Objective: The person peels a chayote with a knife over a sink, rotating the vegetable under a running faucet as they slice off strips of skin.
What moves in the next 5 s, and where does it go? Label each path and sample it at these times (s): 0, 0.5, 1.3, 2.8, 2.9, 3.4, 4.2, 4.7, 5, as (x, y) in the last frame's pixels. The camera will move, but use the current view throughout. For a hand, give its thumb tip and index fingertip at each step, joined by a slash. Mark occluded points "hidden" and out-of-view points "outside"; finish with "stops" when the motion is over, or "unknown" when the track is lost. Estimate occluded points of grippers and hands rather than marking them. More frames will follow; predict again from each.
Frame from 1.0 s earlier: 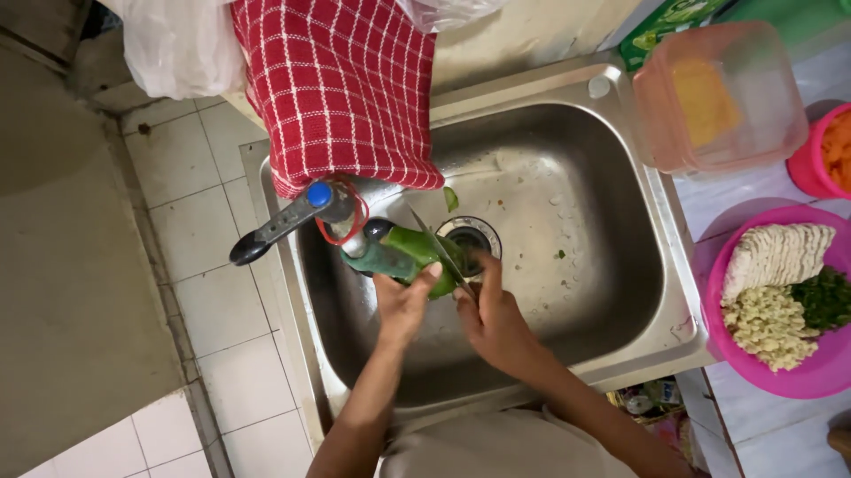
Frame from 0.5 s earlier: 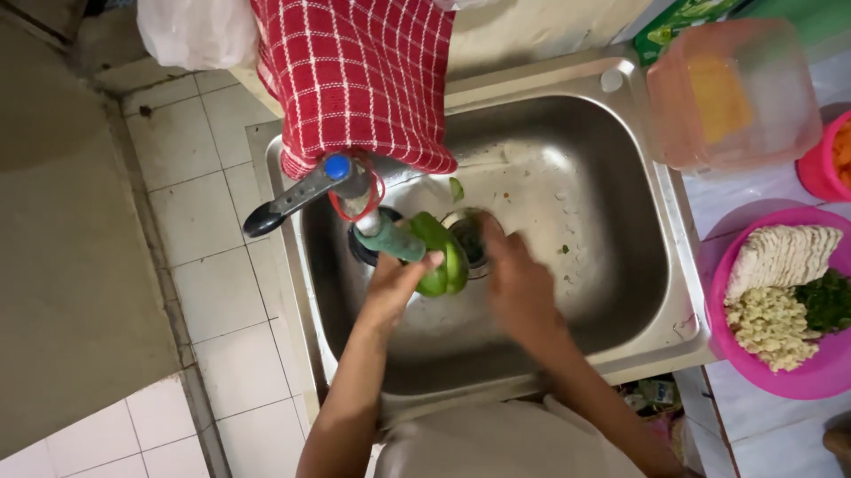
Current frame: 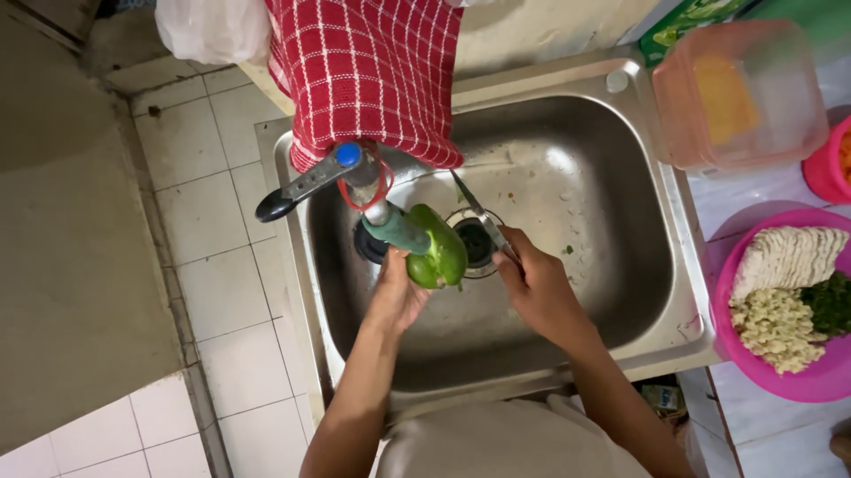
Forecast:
green chayote: (433, 248) (431, 246) (461, 235) (408, 229) (409, 230) (407, 232) (432, 242) stops
kitchen knife with wooden handle: (489, 228) (459, 279) (520, 234) (493, 290) (492, 289) (498, 280) (506, 280) (532, 264) (508, 282)
left hand: (405, 233)/(429, 230) (389, 235)/(412, 227) (437, 256)/(429, 218) (432, 256)/(386, 207) (436, 257)/(383, 207) (435, 245)/(386, 223) (430, 241)/(418, 218) (445, 264)/(428, 219) (453, 272)/(415, 213)
right hand: (496, 256)/(495, 228) (474, 308)/(470, 290) (486, 262)/(501, 211) (515, 325)/(504, 288) (515, 321)/(505, 286) (507, 301)/(502, 271) (519, 302)/(518, 274) (531, 276)/(540, 273) (512, 297)/(520, 300)

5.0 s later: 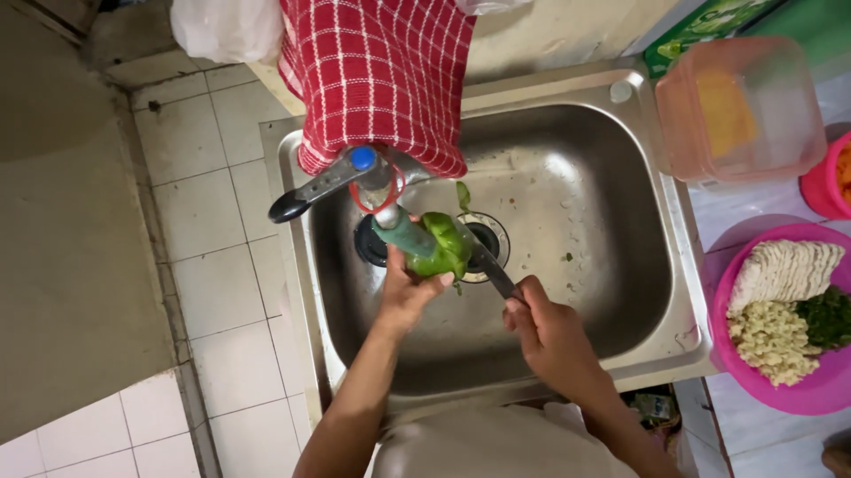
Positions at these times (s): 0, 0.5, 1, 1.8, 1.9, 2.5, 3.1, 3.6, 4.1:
green chayote: (439, 247) (428, 249) (427, 249) (425, 248) (425, 251) (444, 266) (439, 252) (432, 250) (417, 243)
kitchen knife with wooden handle: (508, 288) (498, 298) (523, 285) (507, 305) (501, 309) (488, 306) (505, 297) (532, 297) (528, 296)
left hand: (453, 277)/(417, 217) (449, 282)/(407, 215) (455, 282)/(416, 219) (448, 286)/(400, 211) (439, 292)/(401, 213) (461, 311)/(432, 222) (465, 281)/(408, 218) (458, 284)/(427, 237) (446, 271)/(398, 211)
right hand: (512, 303)/(519, 306) (503, 313)/(511, 313) (526, 296)/(528, 286) (515, 313)/(512, 300) (513, 314)/(510, 300) (502, 320)/(498, 305) (503, 305)/(501, 287) (529, 302)/(514, 275) (517, 305)/(514, 272)

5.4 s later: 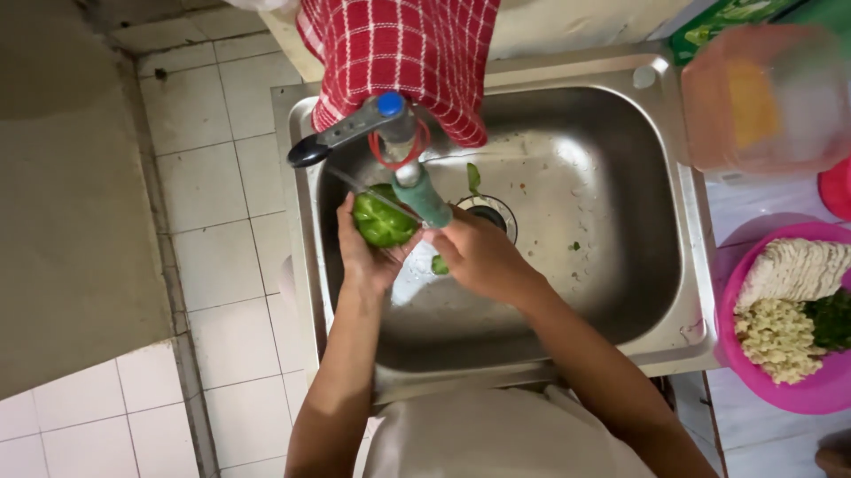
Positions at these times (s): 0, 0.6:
green chayote: (386, 216) (409, 220)
kitchen knife with wooden handle: (423, 222) (445, 268)
left hand: (347, 197)/(390, 193) (365, 188)/(414, 193)
right hand: (427, 234)/(421, 214) (442, 278)/(455, 219)

